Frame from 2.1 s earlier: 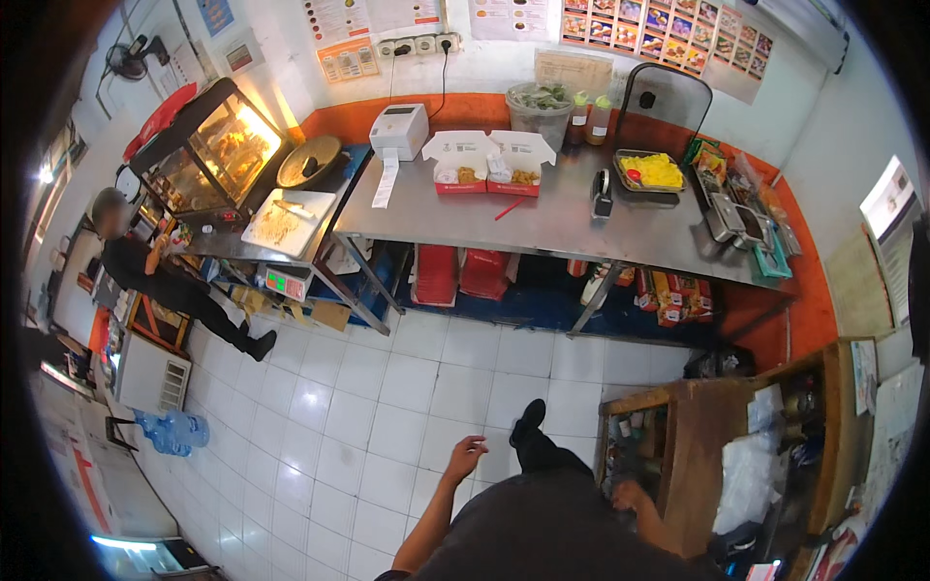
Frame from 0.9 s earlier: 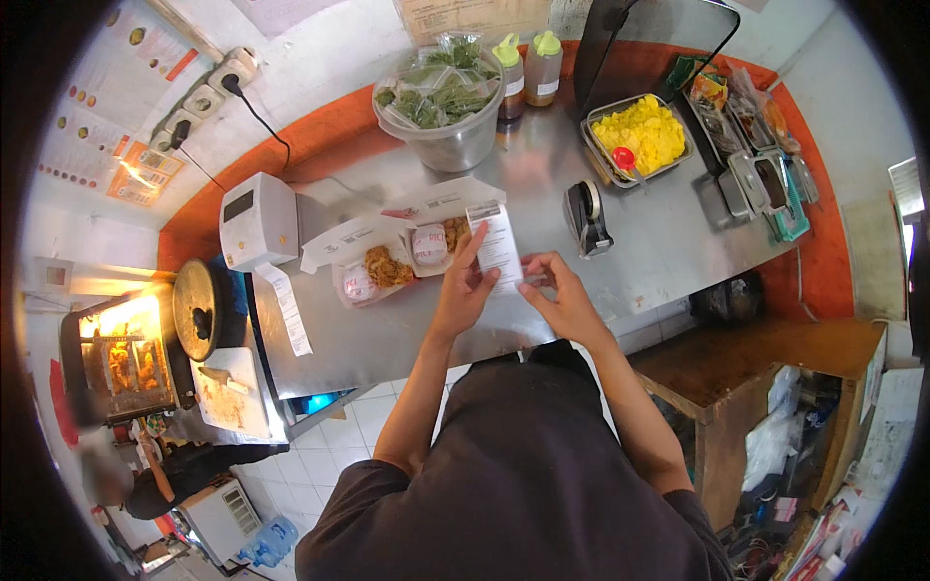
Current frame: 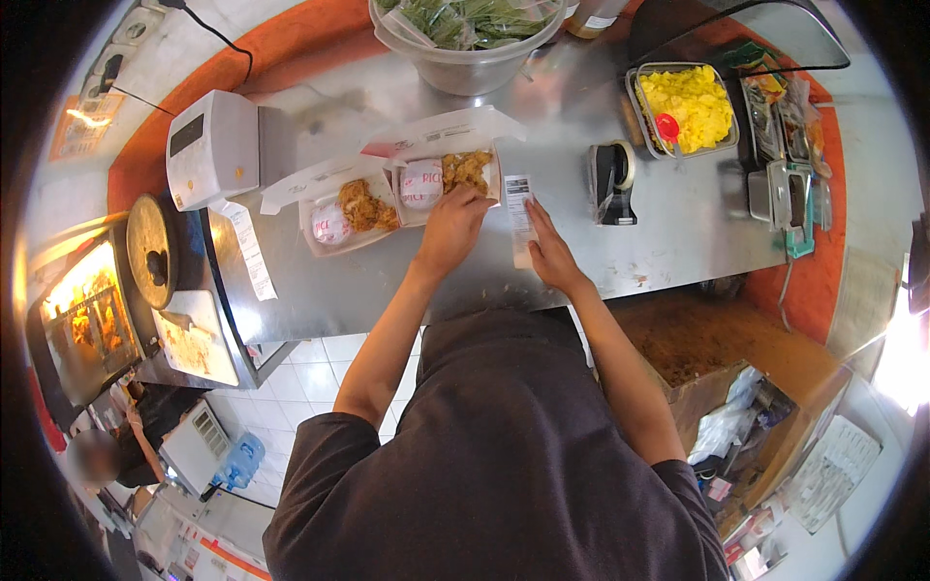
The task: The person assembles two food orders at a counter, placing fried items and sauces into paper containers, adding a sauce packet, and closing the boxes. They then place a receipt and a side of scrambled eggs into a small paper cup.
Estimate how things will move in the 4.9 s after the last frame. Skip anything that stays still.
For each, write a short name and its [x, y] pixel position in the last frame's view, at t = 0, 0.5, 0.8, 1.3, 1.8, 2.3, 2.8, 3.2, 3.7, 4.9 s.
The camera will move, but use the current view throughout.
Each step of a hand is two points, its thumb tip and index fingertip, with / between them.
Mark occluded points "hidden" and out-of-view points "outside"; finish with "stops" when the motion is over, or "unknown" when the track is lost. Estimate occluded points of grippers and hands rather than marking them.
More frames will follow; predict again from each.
white paper receipt: [520, 221] [507, 234] stops
red pen: hidden [475, 228] [467, 243] [444, 261] [439, 264] [436, 265] [435, 266] [434, 264] [425, 272] [425, 272]
left hand: [484, 215]/[493, 204] [476, 253]/[475, 240] [454, 269]/[455, 259] [427, 276]/[429, 269] [432, 283]/[433, 272] [411, 283]/[411, 269] [425, 267]/[425, 251] [417, 275]/[418, 258] [449, 301]/[443, 298] [630, 320]/[615, 316]
right hand: [535, 242]/[530, 200] [512, 241]/[516, 207] [518, 244]/[522, 216] [522, 251]/[522, 223] [540, 24]/[545, 9] outside outside [499, 9]/outside [564, 261]/[583, 266] [795, 240]/[792, 246]

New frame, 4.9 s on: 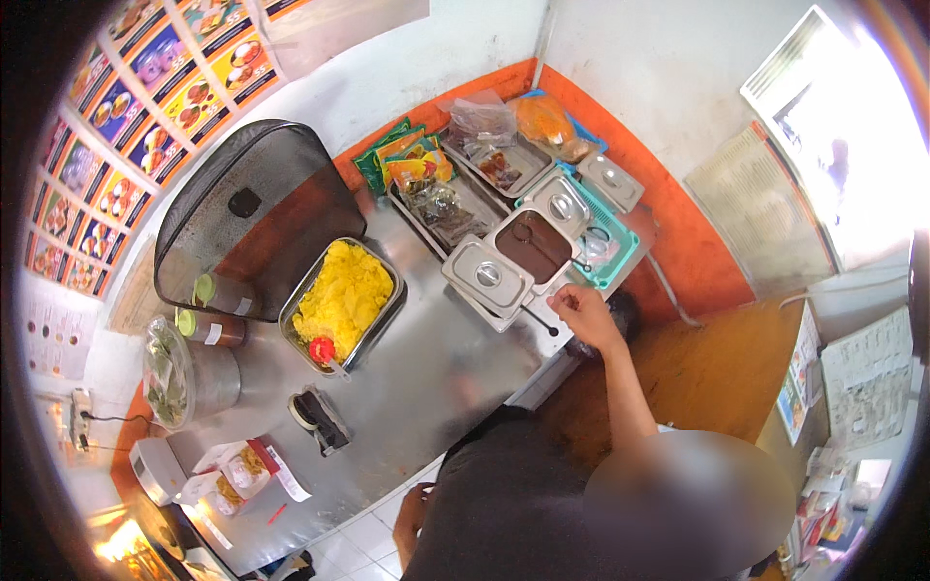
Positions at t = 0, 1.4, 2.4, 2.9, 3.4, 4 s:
left hand: [440, 490]/[436, 488] [514, 482]/[513, 481] [499, 521]/[500, 517] [447, 519]/[451, 515] [430, 517]/[435, 513] [431, 525]/[435, 523]
right hand: [553, 300]/[561, 306] [519, 97]/[528, 96] [228, 456]/[225, 448] [446, 462]/[452, 445] [505, 454]/[515, 452] [526, 462]/[525, 460]

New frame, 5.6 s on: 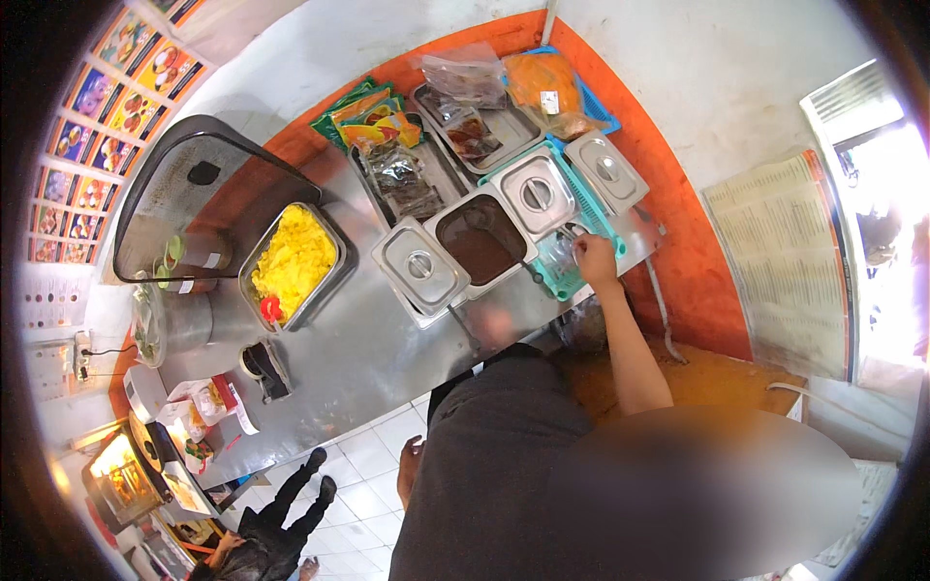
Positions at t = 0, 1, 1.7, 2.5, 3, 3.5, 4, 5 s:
small clear plastic sauce bag: [571, 247] [500, 260] [513, 274] [422, 306] [394, 330] [391, 289] [462, 217] [455, 212]
small black ladle: [504, 250] [504, 250] [504, 250] [511, 248] [495, 249] [515, 247] [524, 202] [516, 207]
left hand: [425, 443]/[421, 435] [514, 282]/[511, 271] [485, 287]/[485, 281] [440, 313]/[419, 282] [415, 333]/[386, 307] [420, 290]/[395, 259] [487, 229]/[463, 193] [492, 219]/[459, 175]
right hand: [577, 245]/[576, 242] [515, 281]/[515, 269] [494, 294]/[502, 292] [538, 276]/[546, 270] [528, 259]/[526, 254] [555, 262]/[554, 256] [596, 235]/[595, 226] [603, 240]/[602, 235]

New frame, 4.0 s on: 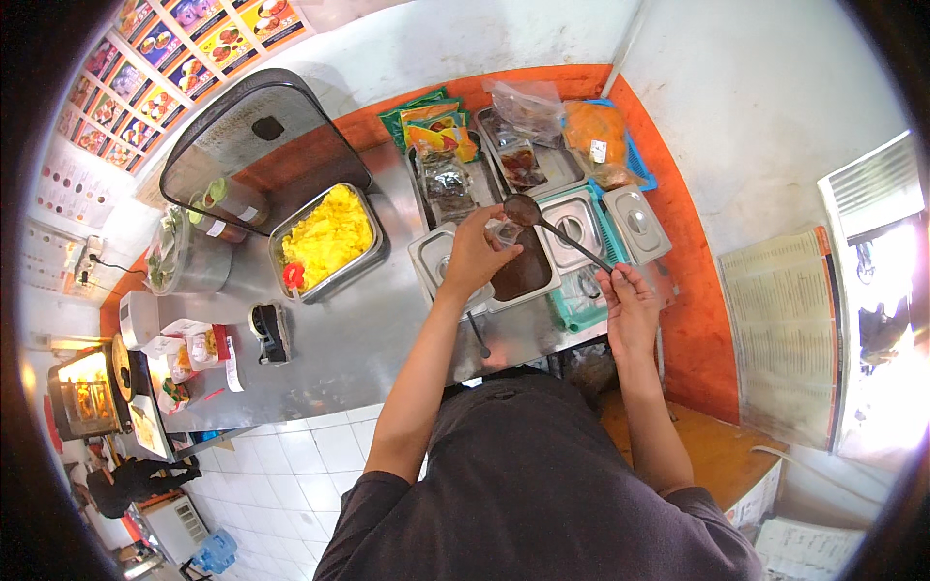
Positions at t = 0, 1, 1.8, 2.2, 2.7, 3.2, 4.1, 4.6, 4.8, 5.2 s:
single orange sauce packet: [186, 357] [186, 357] [186, 357] [186, 357] [186, 357] [186, 357] [187, 356] [151, 360] [152, 361] [160, 356]
small clear plastic sauce bag: [501, 232] [498, 224] [490, 235] [411, 276] [213, 362] [173, 390] [169, 346] [169, 346] hidden hidden
small black ladle: [558, 232] [555, 231] [539, 246] [535, 283] stops
left hand: [519, 249]/[504, 212] [527, 240]/[506, 195] [507, 251]/[485, 202] [434, 291]/[423, 220] [227, 361]/[198, 323] [190, 386]/[180, 369] [183, 364]/[184, 358] [150, 376]/[149, 370] [148, 377]/[147, 370] [154, 373]/[153, 360]
right hand: [616, 274]/[616, 267] [623, 276]/[624, 271] [587, 288]/[588, 283] [538, 294]/[542, 276] [261, 352]/[261, 346] [199, 384]/[201, 380] [212, 366]/[213, 357] [161, 367]/[166, 364] stops

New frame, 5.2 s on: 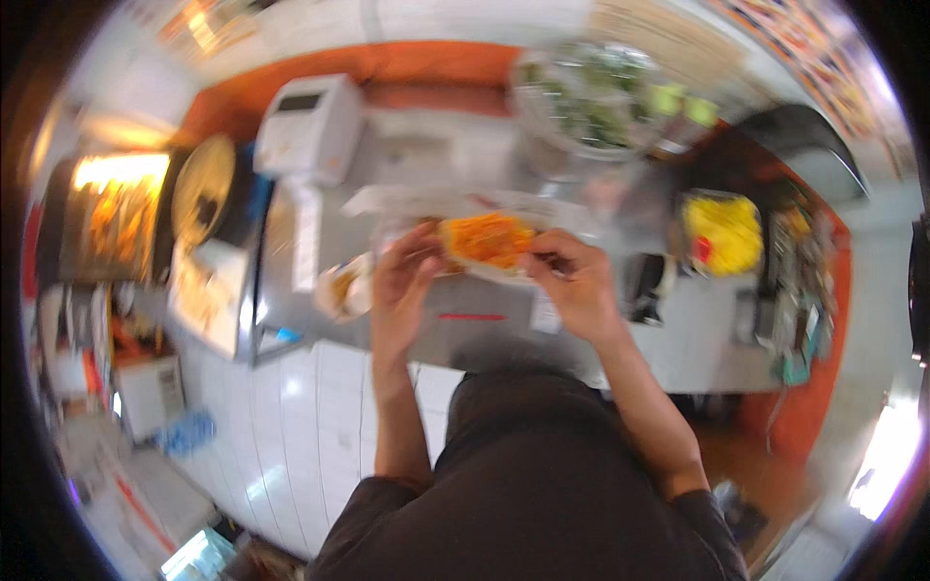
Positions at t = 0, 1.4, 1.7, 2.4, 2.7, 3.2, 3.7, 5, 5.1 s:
single orange sauce packet: [487, 240] [808, 271] stops
joined pair of orange sauce packets: hidden hidden hidden hidden hidden hidden [835, 272] [714, 322] [714, 322]
left hand: [432, 261]/[425, 232] [673, 358]/[664, 348] [674, 366]/[664, 357] [670, 380]/[661, 371] [668, 384]/[660, 374] [665, 389]/[658, 379] [656, 417]/[653, 405] [649, 379]/[638, 369] [646, 390]/[635, 377]
right hand: [523, 260]/[523, 254] [813, 279]/[813, 279] [816, 276]/[815, 274] [818, 267]/[818, 262] [818, 261]/[819, 259] [814, 254]/[814, 251] [833, 275]/[833, 273] [701, 355]/[700, 348] [698, 380]/[698, 372]

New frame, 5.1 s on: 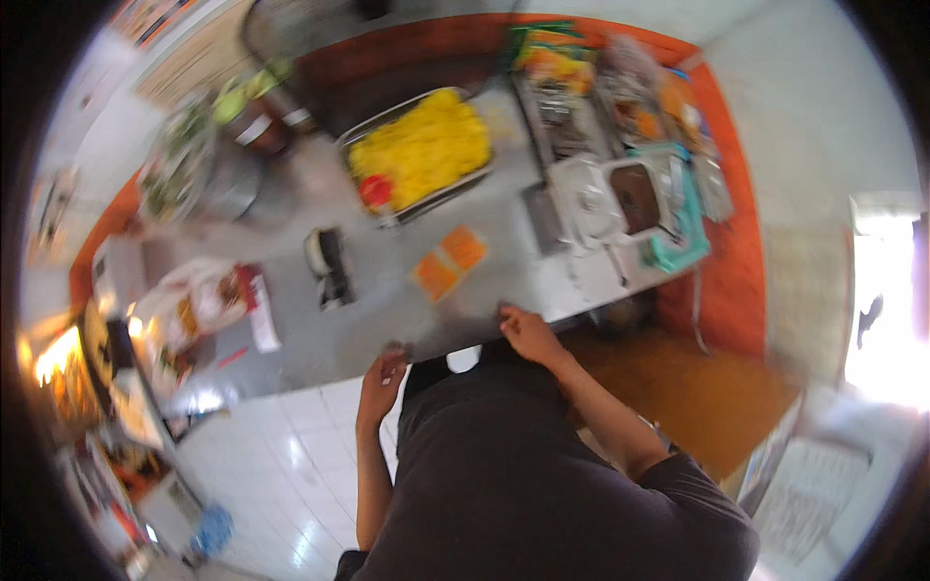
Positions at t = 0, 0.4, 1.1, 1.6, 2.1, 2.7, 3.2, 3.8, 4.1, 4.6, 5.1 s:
black-handled scissors: [672, 228] [672, 228] [672, 228] [676, 232] [697, 244] [691, 248] [709, 262] [791, 250] [701, 235] [514, 331] [519, 323]
left hand: [405, 368]/[399, 356] [411, 345]/[404, 337] [409, 305]/[400, 308] [412, 302]/[406, 305] [427, 296]/[418, 293] [426, 297]/[418, 292] [427, 299]/[418, 293] [431, 299]/[422, 295] [433, 297]/[423, 292] stops
right hand: [503, 328]/[506, 317] [633, 304]/[631, 302] [668, 240]/[665, 232] [667, 240]/[675, 219] [691, 247]/[704, 210] [698, 246]/[706, 228] [704, 264]/[704, 258] [736, 253]/[747, 222] [655, 237]/[659, 192] [530, 328]/[509, 312] [523, 326]/[518, 323]

